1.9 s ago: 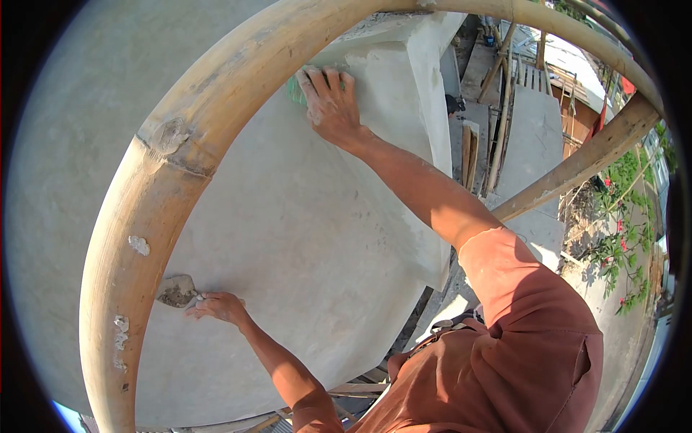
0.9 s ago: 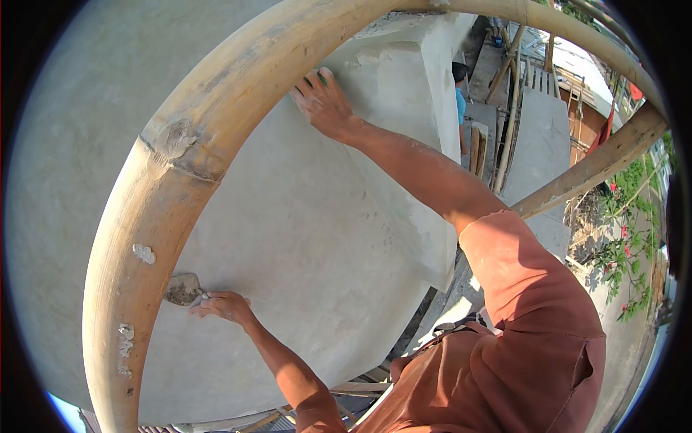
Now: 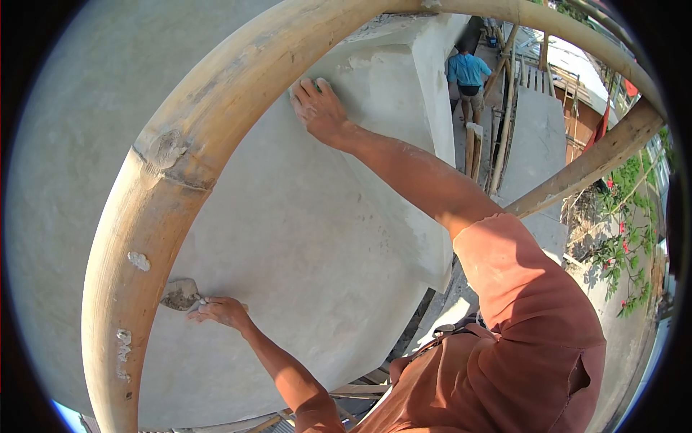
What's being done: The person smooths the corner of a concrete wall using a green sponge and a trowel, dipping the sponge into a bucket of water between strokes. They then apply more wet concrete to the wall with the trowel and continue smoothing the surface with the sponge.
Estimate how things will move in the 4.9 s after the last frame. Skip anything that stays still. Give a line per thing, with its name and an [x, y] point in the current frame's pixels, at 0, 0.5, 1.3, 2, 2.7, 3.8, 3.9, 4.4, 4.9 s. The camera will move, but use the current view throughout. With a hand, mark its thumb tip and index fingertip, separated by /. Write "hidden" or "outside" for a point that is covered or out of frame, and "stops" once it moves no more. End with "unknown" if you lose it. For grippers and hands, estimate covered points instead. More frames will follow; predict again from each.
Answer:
green sponge block: [302, 91] [305, 89] [309, 80] [312, 104] [340, 64] [327, 104] [314, 92] [303, 82] [306, 78]
right hand: [302, 109]/[299, 98] [300, 109]/[297, 98] [305, 98]/[299, 81] [316, 120]/[307, 105] [357, 86]/[347, 52] [340, 117]/[320, 95] [328, 109]/[314, 86] [309, 96]/[298, 77] [299, 95]/[292, 83]

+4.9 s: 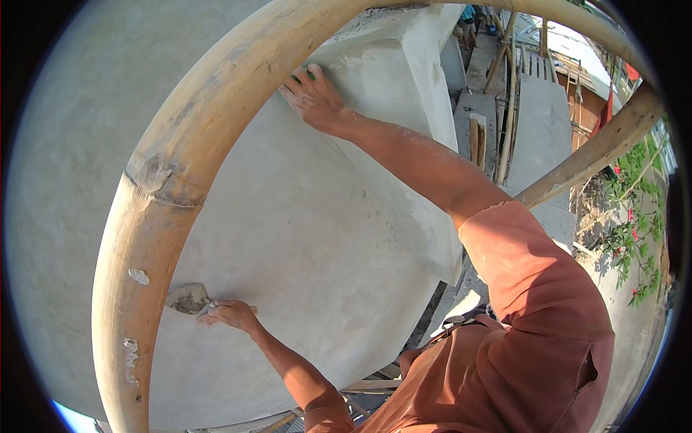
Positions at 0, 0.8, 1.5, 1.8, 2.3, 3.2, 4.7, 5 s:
green sponge block: [301, 79] [465, 229] [540, 291] [517, 347] [484, 356] [484, 351] [594, 273] [582, 254]
metal trowel with wooden handle: [194, 301] [249, 297] [508, 282] [494, 285] [518, 259] [527, 262] [555, 259] [543, 255]
left hand: [215, 301]/[213, 310] [274, 303]/[279, 302] [496, 301]/[491, 310] [488, 297]/[486, 305] [514, 266]/[508, 272] [526, 261]/[527, 265] [537, 288]/[536, 289] [531, 287]/[529, 280]
right hand: [294, 97]/[287, 86] [487, 229]/[468, 220] [535, 311]/[545, 283] [517, 349]/[522, 343] [487, 358]/[487, 356] [487, 353]/[485, 351] [589, 300]/[603, 264] [582, 281]/[587, 244]

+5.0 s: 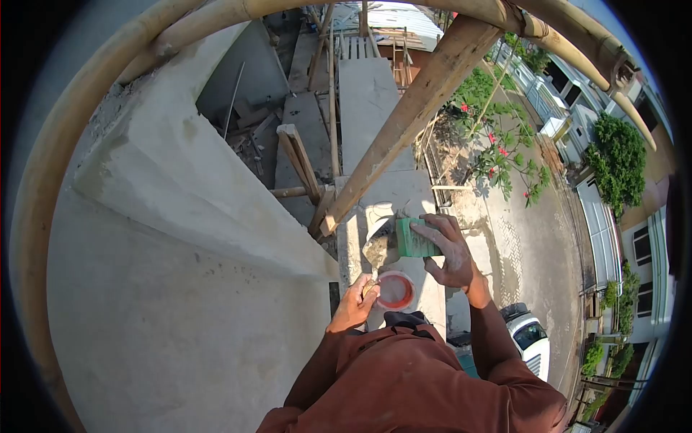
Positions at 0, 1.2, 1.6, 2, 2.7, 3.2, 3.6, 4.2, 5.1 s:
green sponge block: [417, 237] [152, 224] [107, 194] [116, 200] [112, 204] [108, 200] [104, 201] [106, 202] [105, 182]
metal trowel with wooden handle: [378, 251] [210, 378] [223, 384] stops
left hand: [377, 289]/[374, 281] [237, 384]/[240, 381] [248, 390]/[253, 388] stops
right hand: [432, 261]/[418, 226] [161, 246]/[149, 199] [132, 199]/[100, 184] [140, 208]/[108, 186] [133, 217]/[108, 187] [131, 214]/[102, 188] [123, 211]/[100, 182] [124, 206]/[96, 192] [130, 195]/[102, 169]

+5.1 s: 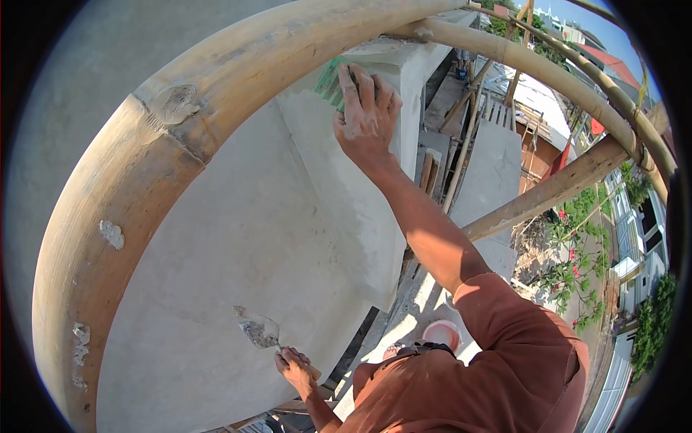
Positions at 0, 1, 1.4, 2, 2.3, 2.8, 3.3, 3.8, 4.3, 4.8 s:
green sponge block: [335, 82] [340, 96] [335, 111] [319, 108] [306, 94] [298, 107] [303, 116] [332, 100] [301, 176] [413, 339]
metal trowel with wooden handle: [263, 332] [261, 323] [262, 320] [262, 316] [263, 318] [261, 321] [261, 317] [262, 315] [265, 314] [314, 313]
left hand: [284, 349]/[289, 351] [284, 344]/[289, 346] [284, 342]/[288, 344] [283, 339]/[289, 341] [286, 338]/[290, 340] [283, 340]/[289, 343] [284, 339]/[289, 341] [285, 339]/[289, 342] [281, 347]/[286, 347] [309, 339]/[314, 342]
right hand: [347, 111]/[348, 71] [349, 129]/[346, 84] [352, 133]/[342, 98] [333, 137]/[329, 92] [319, 119]/[314, 78] [313, 127]/[304, 89] [319, 138]/[310, 97] [353, 134]/[348, 86] [319, 204]/[304, 154] [426, 344]/[408, 330]

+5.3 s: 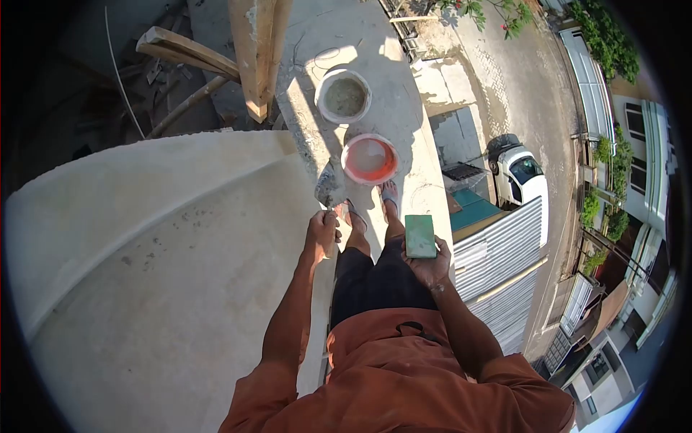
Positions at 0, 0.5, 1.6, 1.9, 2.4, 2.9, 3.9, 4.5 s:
green sponge block: [419, 236] [386, 246] [378, 244] [396, 241] [469, 186] [428, 184] [160, 296] hidden
metal trowel with wooden handle: [328, 188] [336, 107] [361, 159] [362, 171] [365, 169] [334, 200] [208, 269] [215, 327]
left hand: [333, 211]/[336, 215] [339, 118]/[338, 125] [359, 167]/[359, 172] [356, 189]/[358, 193] [361, 219]/[367, 220] [346, 275]/[344, 273] [250, 302]/[261, 295] [246, 340]/[252, 332]
right hand: [437, 236]/[414, 228] [400, 245]/[385, 240] [391, 244]/[378, 240] [408, 242]/[396, 237] [492, 203]/[472, 167] [455, 222]/[447, 156] [189, 319]/[131, 264] unknown

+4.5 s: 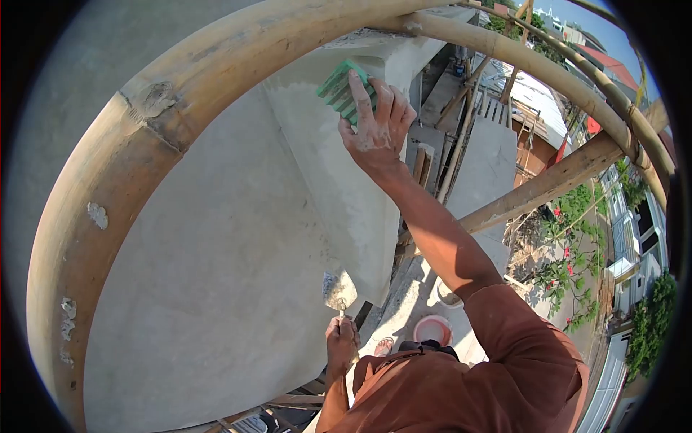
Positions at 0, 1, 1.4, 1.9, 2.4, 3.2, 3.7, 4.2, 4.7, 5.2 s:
green sponge block: [346, 94] [337, 90] [336, 86] [355, 83] [354, 84] [361, 84] [363, 91] [361, 89] [359, 79] [347, 78]
metal trowel with wooden handle: [339, 292] [323, 293] [319, 291] [318, 290] [318, 289] stops
left hand: [346, 319]/[351, 321] [332, 318]/[336, 321] [328, 318]/[332, 320] [327, 318]/[330, 320] [326, 317]/[330, 319] stops
right hand: [352, 118]/[356, 76] [339, 119]/[348, 73] [336, 114]/[350, 66] [353, 111]/[372, 68] [350, 114]/[374, 68] [354, 110]/[381, 65] [358, 118]/[383, 75] [358, 118]/[378, 73] [351, 105]/[377, 61] [340, 103]/[362, 60]

